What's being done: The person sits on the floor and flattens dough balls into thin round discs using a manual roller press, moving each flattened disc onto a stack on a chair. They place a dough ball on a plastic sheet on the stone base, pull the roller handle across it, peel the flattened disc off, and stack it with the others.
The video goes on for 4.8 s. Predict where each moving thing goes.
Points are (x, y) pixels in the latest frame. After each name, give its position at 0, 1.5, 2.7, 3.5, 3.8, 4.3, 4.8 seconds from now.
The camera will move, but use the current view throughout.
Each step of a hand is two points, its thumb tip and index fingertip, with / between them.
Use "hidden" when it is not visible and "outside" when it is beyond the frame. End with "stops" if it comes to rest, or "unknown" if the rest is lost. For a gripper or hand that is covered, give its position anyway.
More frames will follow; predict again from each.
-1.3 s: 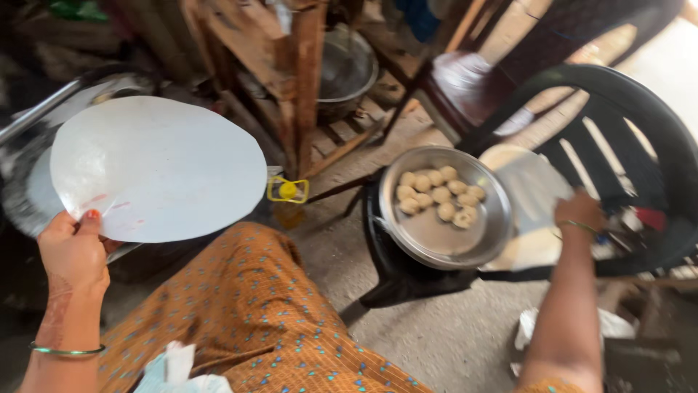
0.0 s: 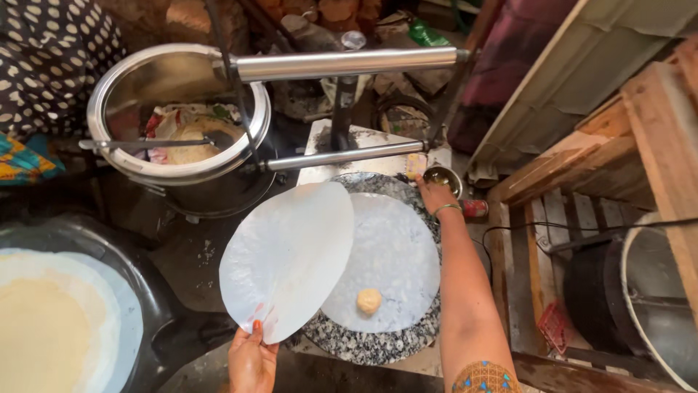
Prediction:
round translucent plastic sheet: (287, 260) (383, 370) (278, 263) (278, 267) (271, 263) (273, 271) (268, 264)
piece of dough: (369, 300) hidden (369, 291) (374, 255) (376, 242) (374, 251) (365, 251)
left hand: (257, 321)/(260, 307) (314, 315)/(318, 303) (254, 304)/(256, 291) (251, 302)/(257, 287) (249, 305)/(253, 287) stops
right hand: (413, 172)/(422, 179) (359, 371)/(372, 312) (371, 297)/(362, 275) (356, 240)/(364, 217) (358, 240)/(366, 214) (375, 243)/(385, 211) (349, 243)/(360, 215)

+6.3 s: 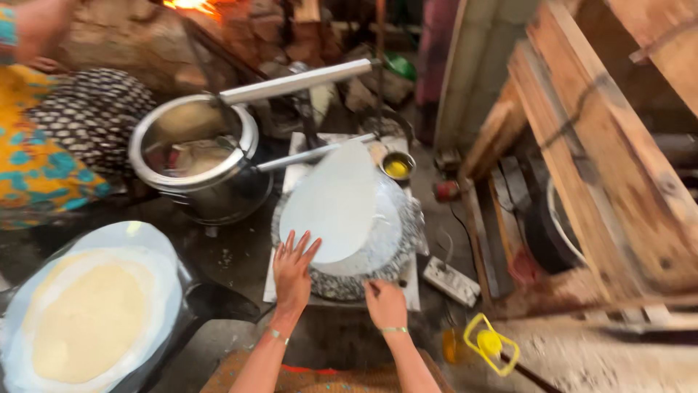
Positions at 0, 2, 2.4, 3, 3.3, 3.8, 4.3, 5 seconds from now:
round translucent plastic sheet: (329, 205) (343, 227) stops
steel roller frame with handle: (297, 82) hidden (307, 92) (334, 201) (338, 218) stops
long dark wooden stick: (531, 377) (531, 377) (531, 377) (531, 377) (545, 387) (547, 371) (493, 329) (497, 282)
right hand: (364, 285)/(368, 287) (373, 313)/(373, 310) (376, 300)/(377, 299) (473, 304)/(471, 301) outside outside (508, 347)/(511, 350) (485, 326)/(489, 328)

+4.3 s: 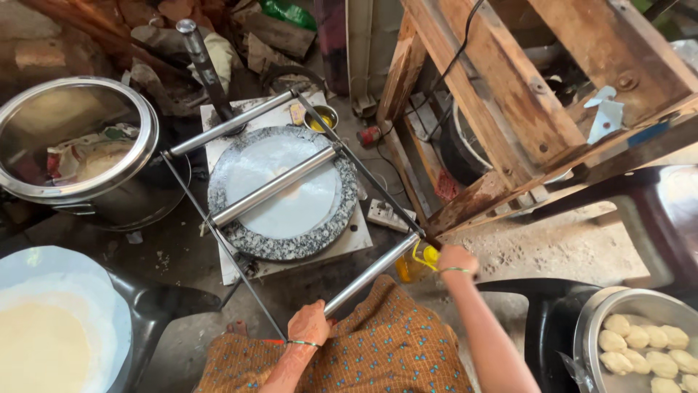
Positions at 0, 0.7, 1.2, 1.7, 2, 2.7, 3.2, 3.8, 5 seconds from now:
long dark wooden stick: (434, 242) (430, 202) (427, 171) (384, 117) (381, 111) (394, 119) (395, 147) (422, 200) (424, 233)
left hand: (334, 322)/(322, 313) (339, 318)/(325, 310) (348, 314)/(326, 307) (335, 312)/(326, 316) (333, 314)/(329, 315) (328, 306)/(331, 316) (328, 308)/(330, 317) stops
right hand: (448, 252)/(450, 254) (428, 242)/(431, 243) (436, 222)/(445, 210) (359, 202)/(358, 204) (362, 203)/(362, 204) (379, 195)/(379, 196) (397, 199)/(399, 195) (451, 231)/(457, 230) (447, 247)/(448, 249)

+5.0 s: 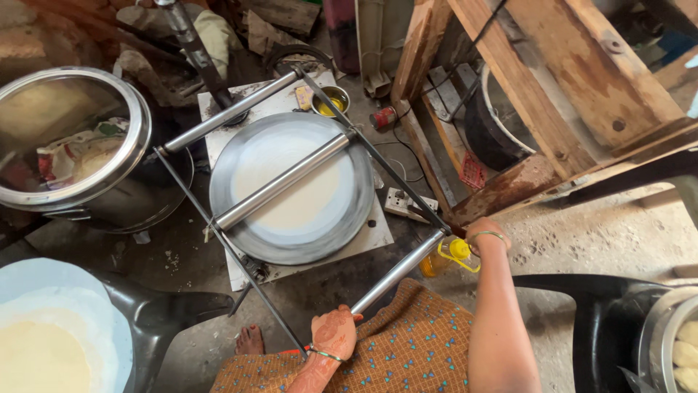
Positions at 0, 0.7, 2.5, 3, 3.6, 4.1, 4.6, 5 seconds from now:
steel roller frame with handle: (284, 180) (291, 178) hidden hidden (223, 4) stops
long dark wooden stick: (449, 225) (550, 278) hidden hidden hidden hidden hidden hidden
left hand: (349, 317)/(347, 320) (361, 313)/(356, 319) (294, 241)/(291, 239) (280, 242)/(279, 239) (280, 234)/(281, 227) (256, 228)/(276, 224) (250, 229)/(280, 223) (247, 228)/(281, 224)
right hand: (477, 240)/(477, 243) (581, 285)/(583, 283) unknown

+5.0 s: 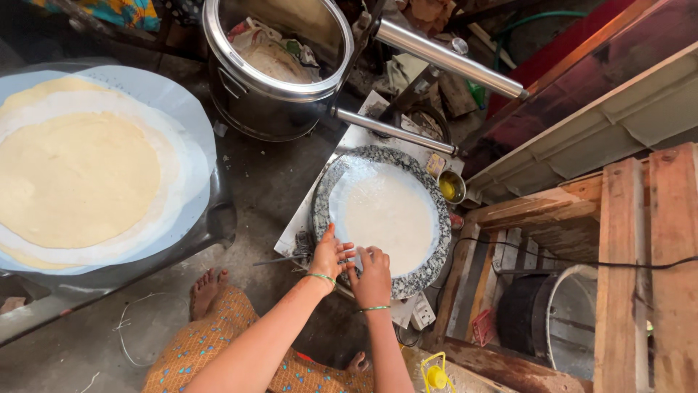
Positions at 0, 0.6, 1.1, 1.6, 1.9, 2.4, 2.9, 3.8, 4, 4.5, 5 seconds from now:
round translucent plastic sheet: (385, 218) (388, 214) (433, 221) (517, 311) (465, 311) (457, 301) (448, 269) (450, 314) (459, 315) (457, 307) (463, 296)
left hand: (332, 219)/(347, 235) (327, 218)/(344, 228) (343, 225)/(346, 230) (339, 228)/(343, 238) (330, 229)/(340, 238) (369, 270)/(362, 250) (393, 283)/(399, 250) (367, 278)/(366, 245) stops
right hand: (351, 267)/(360, 248) (373, 246)/(377, 246) (451, 262)/(449, 259) (550, 374)/(561, 367) (512, 363)/(517, 355) (490, 338)/(495, 329) (482, 323)/(488, 313) (505, 363)/(508, 352) (518, 372)/(521, 360) (509, 368)/(512, 358) (514, 358)/(518, 350)

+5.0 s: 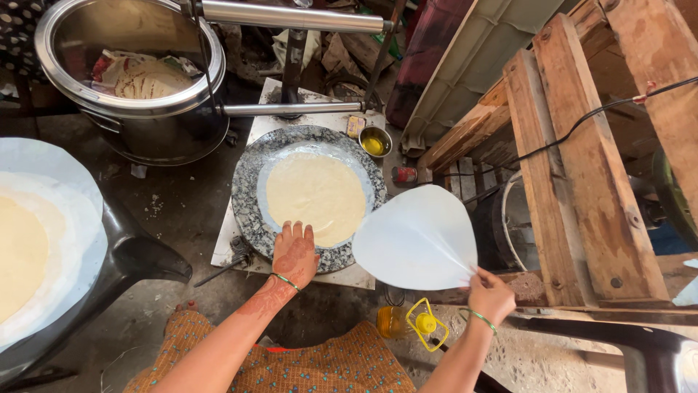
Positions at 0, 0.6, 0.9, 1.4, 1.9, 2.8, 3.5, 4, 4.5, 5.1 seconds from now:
round translucent plastic sheet: (416, 239) (427, 238) (420, 243) (414, 242) (411, 240) (421, 227) (334, 188) (313, 199) stops
round translucent plastic sheet: (315, 195) (315, 195) (315, 195) (315, 195) (315, 195) (67, 98) (6, 247) stops
piece of dough: (316, 199) (316, 199) (316, 199) (316, 199) (316, 199) (54, 100) (8, 247) stops
left hand: (316, 258)/(306, 226) (314, 255)/(303, 224) (314, 255)/(304, 224) (315, 254)/(303, 223) (324, 259)/(315, 225) outside (292, 274)/(274, 261) (271, 252)/(262, 243) (287, 263)/(274, 240) (289, 259)/(278, 240)
right hand: (477, 277)/(479, 268) (484, 277)/(486, 268) (480, 274)/(482, 266) (476, 276)/(477, 268) (470, 279)/(471, 273) (454, 239)/(455, 233) (361, 232)/(367, 224) (354, 245)/(359, 241) (359, 156)/(373, 151) (335, 172)/(331, 165)

